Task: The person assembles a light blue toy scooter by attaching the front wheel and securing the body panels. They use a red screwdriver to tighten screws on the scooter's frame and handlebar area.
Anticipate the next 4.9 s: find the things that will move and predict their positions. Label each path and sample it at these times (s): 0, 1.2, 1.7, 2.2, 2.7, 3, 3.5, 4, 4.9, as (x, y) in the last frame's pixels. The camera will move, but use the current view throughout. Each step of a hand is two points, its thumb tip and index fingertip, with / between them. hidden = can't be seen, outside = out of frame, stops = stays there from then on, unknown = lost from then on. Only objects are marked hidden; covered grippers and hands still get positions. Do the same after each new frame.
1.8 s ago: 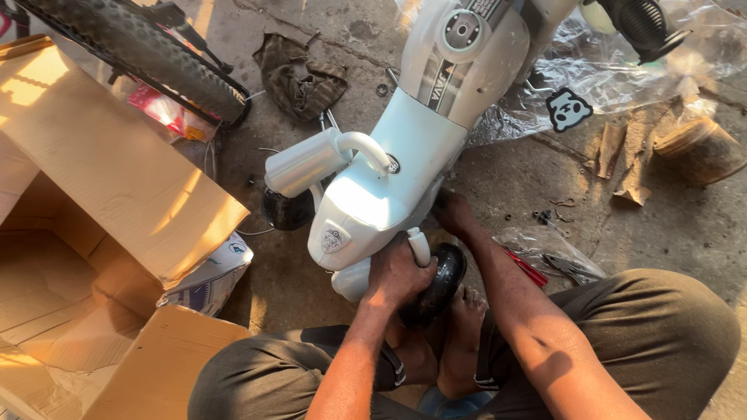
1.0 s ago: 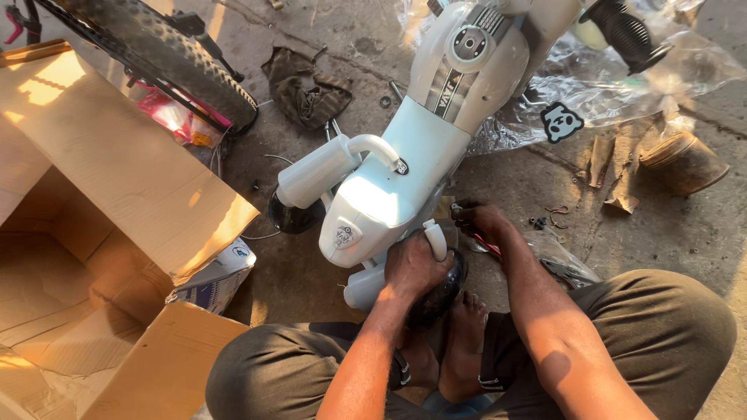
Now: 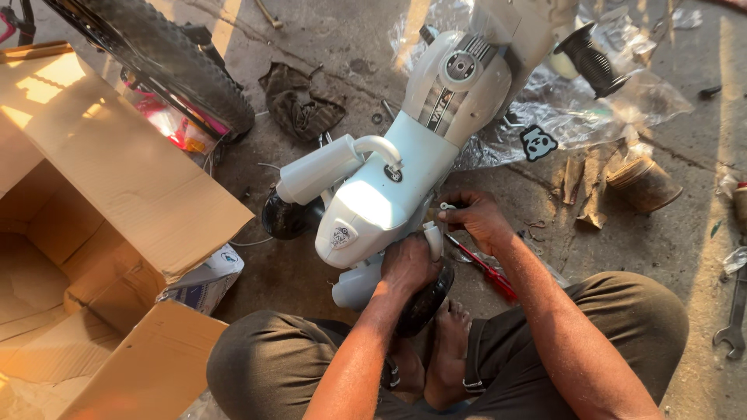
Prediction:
small white plastic clamp: (447, 208) (428, 230) (429, 228) (431, 223) (427, 225) (430, 228) (427, 223) (428, 219) (418, 211)
left hand: (438, 264)/(424, 246) (435, 258)/(429, 251) (440, 260)/(431, 248) (437, 258)/(431, 256) (436, 258)/(429, 252) (436, 261)/(430, 250) (441, 250)/(435, 235) (438, 248)/(432, 236) (436, 241)/(423, 243)
right hand: (440, 214)/(440, 203) (443, 227)/(426, 224) (440, 223)/(428, 216) (435, 214)/(427, 190) (444, 226)/(418, 222) (439, 229)/(421, 226) (437, 220)/(423, 211) (435, 207)/(427, 207) (428, 202)/(419, 202)

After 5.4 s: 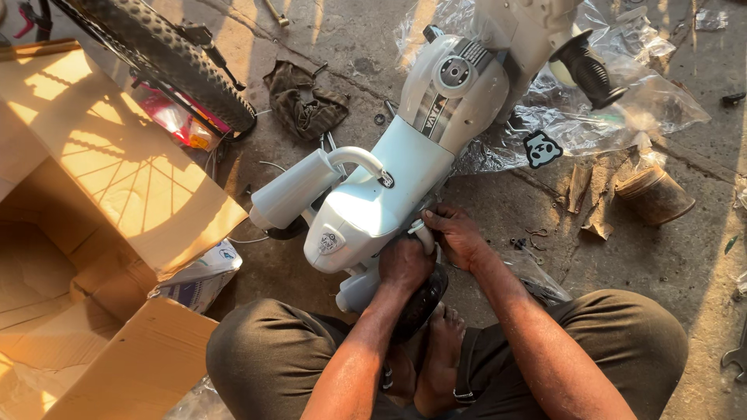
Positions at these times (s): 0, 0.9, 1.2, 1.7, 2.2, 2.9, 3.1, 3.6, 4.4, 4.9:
pale blue toy exhaust pipe: (371, 282) (371, 280) (366, 284) (354, 286) (353, 286) (363, 275) (365, 274) (360, 270) (364, 267) (395, 238)
small white plastic clamp: (417, 224) (422, 223) (407, 222) (391, 242) (394, 233) (405, 221) (404, 218) (399, 207) (404, 201) (406, 196)
left hand: (433, 244)/(422, 250) (431, 247)/(421, 242) (438, 252)/(419, 253) (417, 262)/(397, 253) (426, 261)/(404, 256) (432, 249)/(404, 242) (434, 246)/(402, 233) (421, 240)/(397, 231) (408, 236)/(397, 227) (418, 255)/(402, 248)
right hand: (426, 212)/(419, 213) (431, 206)/(418, 209) (424, 254)/(417, 242) (417, 246)/(413, 240) (398, 247)/(400, 246) (414, 241)/(415, 235) (415, 246)/(419, 241) (424, 246)/(424, 245) (428, 202)/(423, 199) (409, 206)/(409, 199)

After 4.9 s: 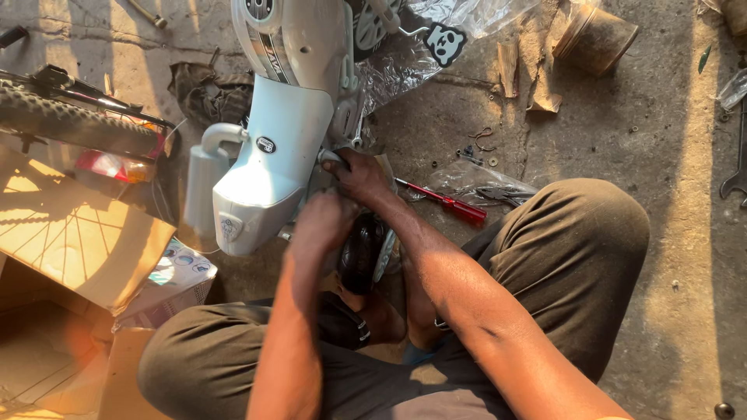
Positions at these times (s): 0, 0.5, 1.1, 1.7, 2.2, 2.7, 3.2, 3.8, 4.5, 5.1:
pale blue toy exhaust pipe: (330, 198) (331, 225) (333, 222) (336, 227) (342, 214) (345, 232) (343, 230) (348, 229) (342, 221) (325, 232)
pale blue toy exhaust pipe: (205, 189) (200, 171) (224, 180) (218, 186) (215, 196) stops
left hand: (355, 207)/(341, 206) (237, 131)/(205, 110) (237, 138)/(231, 118) (198, 129)/(196, 122) (326, 205)/(324, 185) (363, 217)/(335, 180) (357, 221)/(336, 183) (356, 219)/(338, 190) (353, 217)/(335, 191) (353, 208)/(333, 183)
right hand: (325, 163)/(331, 155) (324, 163)/(329, 153) (324, 162)/(329, 152) (331, 169)/(337, 155) (331, 162)/(334, 151) (331, 156)/(334, 154) (345, 158)/(338, 151) (341, 162)/(337, 154) (418, 163)/(426, 161) (454, 202)/(462, 197)

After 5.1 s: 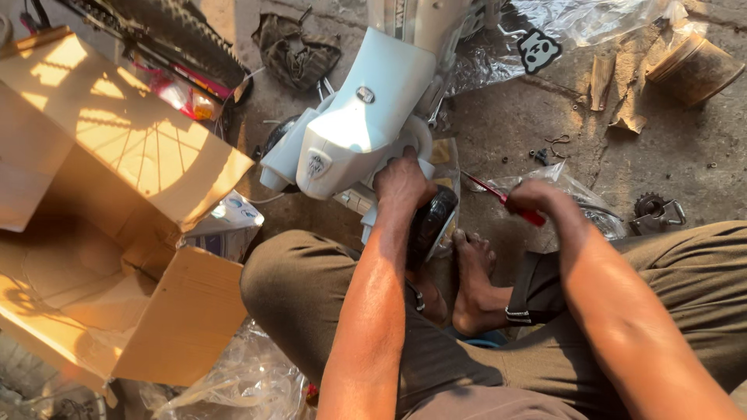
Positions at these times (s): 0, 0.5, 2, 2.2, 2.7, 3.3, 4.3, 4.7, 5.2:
pale blue toy exhaust pipe: (391, 201) (395, 197) (403, 189) (403, 189) (401, 189) (405, 186) (399, 187) stops
red screwdriver: (503, 198) (473, 156) (474, 145) (474, 143) (470, 144) (460, 145) (471, 145) (466, 145) (462, 145)
left hand: (426, 183)/(411, 156) (435, 171)/(414, 143) (438, 158)/(416, 120) (441, 159)/(417, 122) (443, 157)/(418, 128) (435, 144)/(417, 120) (435, 152)/(409, 113) (432, 148)/(410, 118) (430, 146)/(415, 131)
right hand: (511, 203)/(517, 201) (493, 177)/(492, 154) (497, 156)/(495, 139) (498, 155)/(495, 139) (497, 149)/(492, 142) (477, 171)/(482, 152) (487, 163)/(490, 146) (483, 160)/(483, 143) (482, 154)/(484, 147)

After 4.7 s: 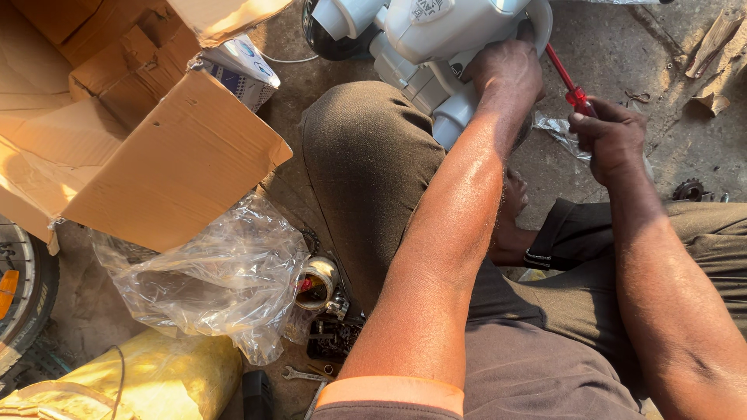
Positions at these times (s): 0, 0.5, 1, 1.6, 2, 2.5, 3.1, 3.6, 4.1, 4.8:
pale blue toy exhaust pipe: (465, 112) (462, 113) (464, 110) (465, 106) (463, 106) (473, 104) (480, 100) (472, 99) (476, 96) (533, 94)
red screwdriver: (573, 90) (574, 86) (561, 96) (572, 77) (562, 83) (550, 96) (555, 92) (546, 95) (544, 91) (618, 71)
left hand: (525, 81)/(516, 37) (522, 78)/(509, 55) (520, 81)/(495, 60) (504, 93)/(485, 63) (501, 91)/(482, 76) (506, 105)/(481, 80) (520, 99)/(480, 77) (511, 94)/(481, 77) (522, 100)/(485, 71) (557, 86)/(550, 76)
right hand: (575, 115)/(580, 97) (582, 107)/(583, 101) (565, 116)/(569, 106) (595, 89)/(593, 94) (585, 90)/(581, 97) (563, 102)/(564, 110) (564, 104)/(573, 101) (553, 105)/(553, 106) (542, 113)/(542, 110) (601, 81)/(590, 79)

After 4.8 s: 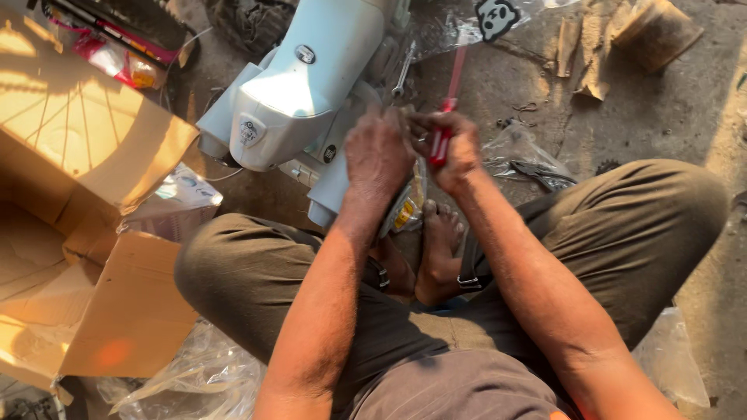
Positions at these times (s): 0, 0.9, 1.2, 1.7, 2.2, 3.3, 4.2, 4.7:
pale blue toy exhaust pipe: (338, 175) (338, 175) (338, 175) (338, 175) (338, 175) (339, 170) (347, 167) (371, 163)
red screwdriver: (449, 105) (430, 131) (401, 138) (407, 146) (410, 147) (456, 133) (448, 123) (450, 116)
small metal screw: hidden hidden (303, 73) (309, 83) (315, 82) (393, 84) (394, 76) hidden
left hand: (401, 137)/(393, 129) (327, 69)/(333, 63) (273, 69)/(280, 64) (283, 72)/(296, 68) (296, 71)/(311, 72) (385, 88)/(388, 85) (391, 94)/(396, 93) (381, 30)/outside
right hand: (439, 118)/(431, 118) (432, 163)/(444, 129) (412, 168)/(415, 127) (417, 179)/(420, 137) (420, 180)/(425, 137) (469, 163)/(474, 134) (460, 153)/(463, 121) (466, 135)/(465, 114)

